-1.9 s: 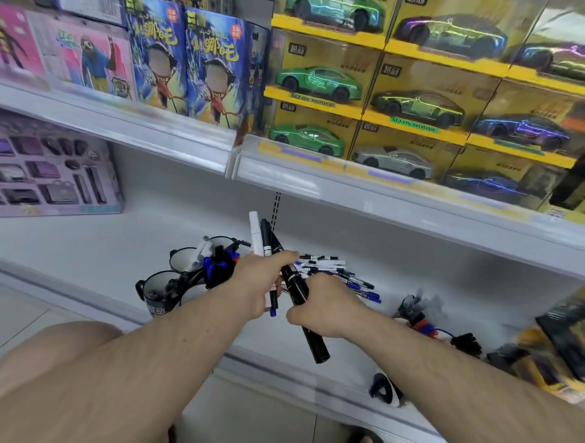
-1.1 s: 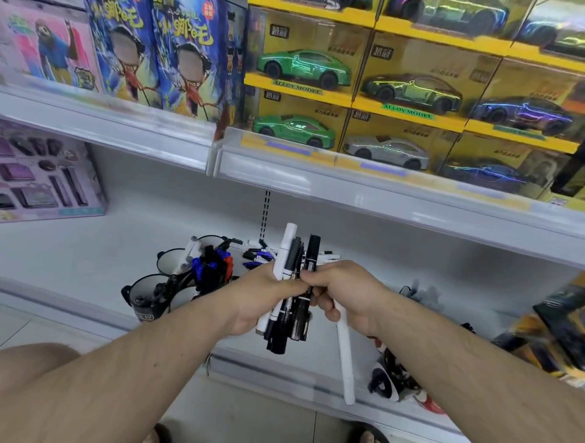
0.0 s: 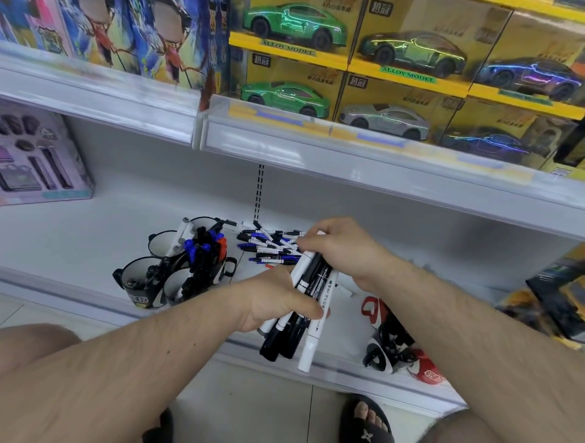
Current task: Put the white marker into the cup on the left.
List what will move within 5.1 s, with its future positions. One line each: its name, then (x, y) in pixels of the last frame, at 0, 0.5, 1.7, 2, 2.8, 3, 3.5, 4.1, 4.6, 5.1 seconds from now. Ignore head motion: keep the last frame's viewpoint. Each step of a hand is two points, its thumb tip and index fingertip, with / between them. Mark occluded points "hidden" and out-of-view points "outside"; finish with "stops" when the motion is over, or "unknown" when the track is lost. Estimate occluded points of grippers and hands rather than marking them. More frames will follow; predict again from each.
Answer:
thick white marker: (287, 290) (286, 306) (242, 237) (215, 222) (196, 225) (144, 222) (108, 217) (124, 221) (185, 229) (236, 270)
thick white marker: (318, 320) (304, 340) (283, 238) (253, 221) (229, 240) (183, 239) (146, 233) (161, 235) (221, 245) (287, 259)
thick black marker: (288, 312) (277, 327) (268, 252) (240, 237) (202, 261) (154, 254) (120, 249) (136, 253) (194, 258) (231, 307)
thick black marker: (305, 309) (293, 330) (267, 238) (237, 221) (216, 237) (168, 234) (131, 227) (147, 231) (208, 243) (246, 301)
blue-capped marker: hidden hidden (231, 226) (202, 213) (190, 207) (136, 206) (100, 204) (116, 210) (154, 233) (197, 260)
thin white pen with black caps: hidden hidden (271, 277) (269, 283) (299, 286) (273, 273) (198, 255) hidden hidden hidden
left hand: (326, 320)/(322, 301) (304, 338)/(310, 313) (281, 233)/(278, 239) (253, 217)/(247, 224) (231, 235)/(221, 229) (184, 231)/(176, 227) (146, 225)/(132, 224) (160, 228)/(153, 228) (219, 243)/(229, 237) (265, 300)/(266, 277)
right hand: (294, 240)/(300, 249) (298, 283)/(299, 282) (290, 293)/(278, 301) (282, 303)/(272, 294) (289, 252)/(280, 255) (275, 247)/(264, 219) (214, 234)/(213, 229) (188, 269)/(188, 271) (210, 218)/(199, 232) (250, 243)/(270, 255)

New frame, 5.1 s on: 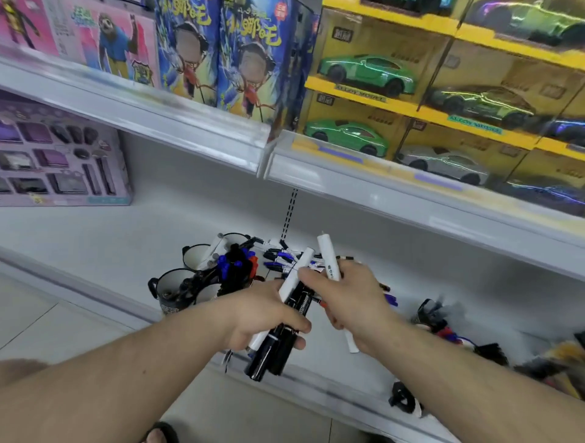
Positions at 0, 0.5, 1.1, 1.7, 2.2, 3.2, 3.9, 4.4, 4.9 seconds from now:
thick white marker: (282, 296) (305, 311) (338, 281) (339, 288) (308, 294) (295, 315) (238, 238) hidden hidden
thick white marker: (336, 290) (338, 301) (356, 307) (344, 330) (324, 299) (303, 326) (241, 246) hidden hidden
thick black marker: (276, 333) (289, 338) (291, 300) (308, 282) (283, 298) (282, 301) (169, 268) (163, 262) (185, 254)
thick black marker: (291, 329) (304, 329) (298, 282) (316, 274) (292, 275) (298, 286) (175, 252) (164, 240) (179, 232)
blue-capped marker: (244, 282) (291, 317) (289, 273) (303, 271) (280, 270) (289, 277) (165, 252) (154, 242) (170, 237)
left hand: (310, 330)/(311, 306) (318, 333)/(326, 332) (321, 301)/(323, 288) (333, 297)/(333, 278) (315, 282)/(322, 281) (315, 313)/(318, 296) (195, 263)/(200, 245) (178, 256)/(188, 236) (198, 251)/(214, 238)
right hand: (301, 271)/(318, 285) (320, 282)/(318, 296) (345, 276)/(339, 279) (323, 282)/(319, 287) (321, 276)/(323, 291) (319, 278)/(319, 258) (269, 226)/(262, 235) (220, 239)/(218, 241) (212, 218)/(215, 231)

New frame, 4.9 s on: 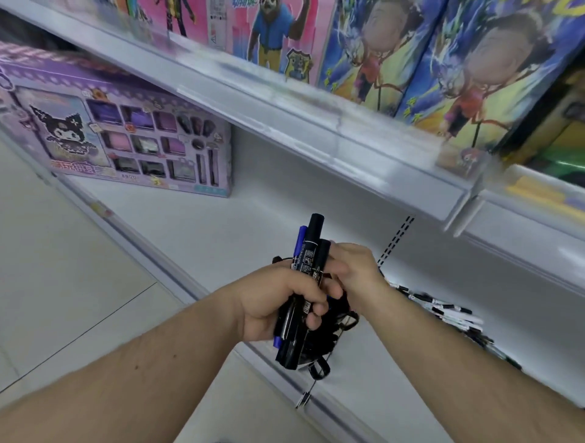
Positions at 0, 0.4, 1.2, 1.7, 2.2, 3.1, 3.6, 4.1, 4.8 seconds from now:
thick black marker: (306, 306) (388, 355) (481, 407) (454, 368) (458, 371) (404, 305) (344, 281) (333, 281) hidden
thick black marker: (303, 274) (381, 323) (514, 403) (472, 362) (465, 349) (409, 291) (345, 266) (333, 270) hidden
blue-capped marker: (292, 279) (367, 323) (460, 416) (433, 388) (372, 340) (291, 263) (299, 257) (304, 252) (297, 247)
left hand: (323, 306)/(345, 292) (411, 361)/(441, 352) (535, 405)/(543, 424) (468, 345)/(491, 347) (408, 321)/(414, 320) (288, 287)/(291, 268) (291, 277)/(303, 262) (297, 272)/(309, 250) (294, 265)/(301, 248)
right hand: (324, 244)/(324, 260) (393, 295)/(384, 313) (570, 366)/(522, 358) (467, 422)/(521, 390) (496, 397)/(508, 368) (439, 296)/(429, 278) (367, 271)/(352, 264) (356, 263)/(350, 268) (313, 281)/(326, 263)

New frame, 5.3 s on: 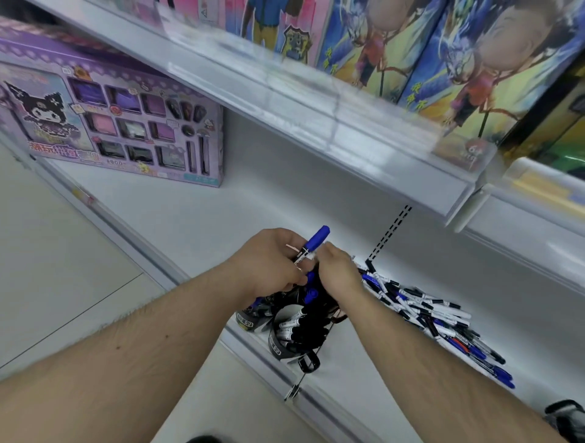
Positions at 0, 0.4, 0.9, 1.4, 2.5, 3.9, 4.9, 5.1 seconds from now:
blue-capped marker: (304, 252) (358, 296) (543, 385) outside hidden hidden hidden hidden
pair of thin white pens with black caps: hidden hidden hidden hidden hidden (546, 418) outside outside
red and black thin markers: hidden hidden hidden hidden hidden (500, 385) (498, 425) (491, 412)
clear gray pen: hidden hidden hidden hidden hidden (525, 371) outside outside
left hand: (301, 279)/(311, 254) (351, 303)/(354, 303) (500, 384)/(493, 395) outside/(552, 415) (384, 343)/(380, 328) (505, 359)/(512, 374) outside/(561, 419) (561, 410)/(547, 407)
right hand: (324, 244)/(313, 253) (375, 287)/(365, 288) outside outside (396, 340)/(447, 347) (490, 379)/(481, 372) outside outside/(523, 438)

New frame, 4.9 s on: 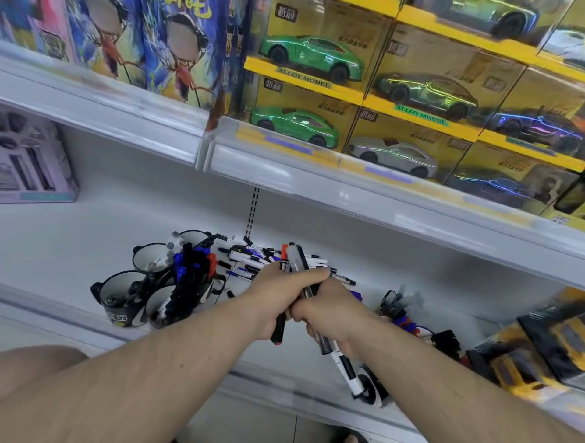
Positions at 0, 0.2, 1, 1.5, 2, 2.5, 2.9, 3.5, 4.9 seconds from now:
thick white marker: (343, 367) (353, 366) (369, 347) (362, 305) (365, 306) (364, 313) (344, 307) (333, 269) (158, 273)
pair of thin white pens with black caps: (329, 338) (331, 319) (315, 274) (326, 286) (346, 282) (337, 269) (318, 272) (274, 296) (158, 305)
red and black thin markers: (282, 297) (283, 293) (274, 260) (288, 261) (294, 293) (296, 292) (283, 295) (238, 297) (97, 244)
clear gray pen: (309, 297) (307, 300) (291, 267) (301, 274) (293, 309) (295, 311) (275, 316) (213, 323) (81, 261)
left hand: (328, 269)/(314, 279) (319, 276)/(311, 277) (305, 240)/(298, 253) (319, 249)/(315, 259) (326, 264)/(318, 283) (333, 281)/(334, 278) (318, 289)/(317, 285) (261, 319)/(261, 307) (115, 228)/(123, 230)
right hand: (296, 315)/(295, 307) (296, 320)/(296, 298) (318, 299)/(319, 312) (320, 290)/(328, 287) (340, 273)/(341, 278) (334, 282)/(336, 286) (308, 291)/(317, 288) (303, 253)/(297, 256) (173, 282)/(172, 281)

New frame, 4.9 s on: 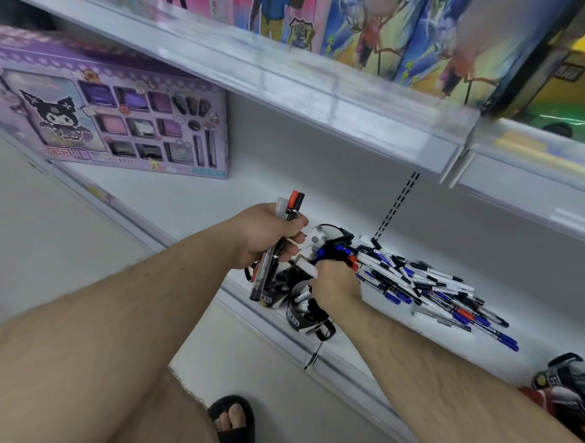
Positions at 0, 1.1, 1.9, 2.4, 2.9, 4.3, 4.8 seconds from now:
thick white marker: (308, 268) (389, 281) (347, 228) hidden hidden hidden hidden
red and black thin markers: (282, 237) (326, 297) (272, 231) (287, 233) (304, 226) (480, 349) (528, 369)
clear gray pen: (268, 251) (302, 306) (259, 242) (277, 243) (294, 242) (549, 342) (582, 391)
left hand: (300, 224)/(303, 226) (366, 294)/(366, 299) (291, 213)/(294, 214) (306, 216)/(309, 218) (320, 203)/(322, 205) (529, 336)/(535, 340) (583, 385)/outside
right hand: (322, 280)/(319, 278) (417, 246)/(375, 260) (378, 228)/(374, 219) unknown

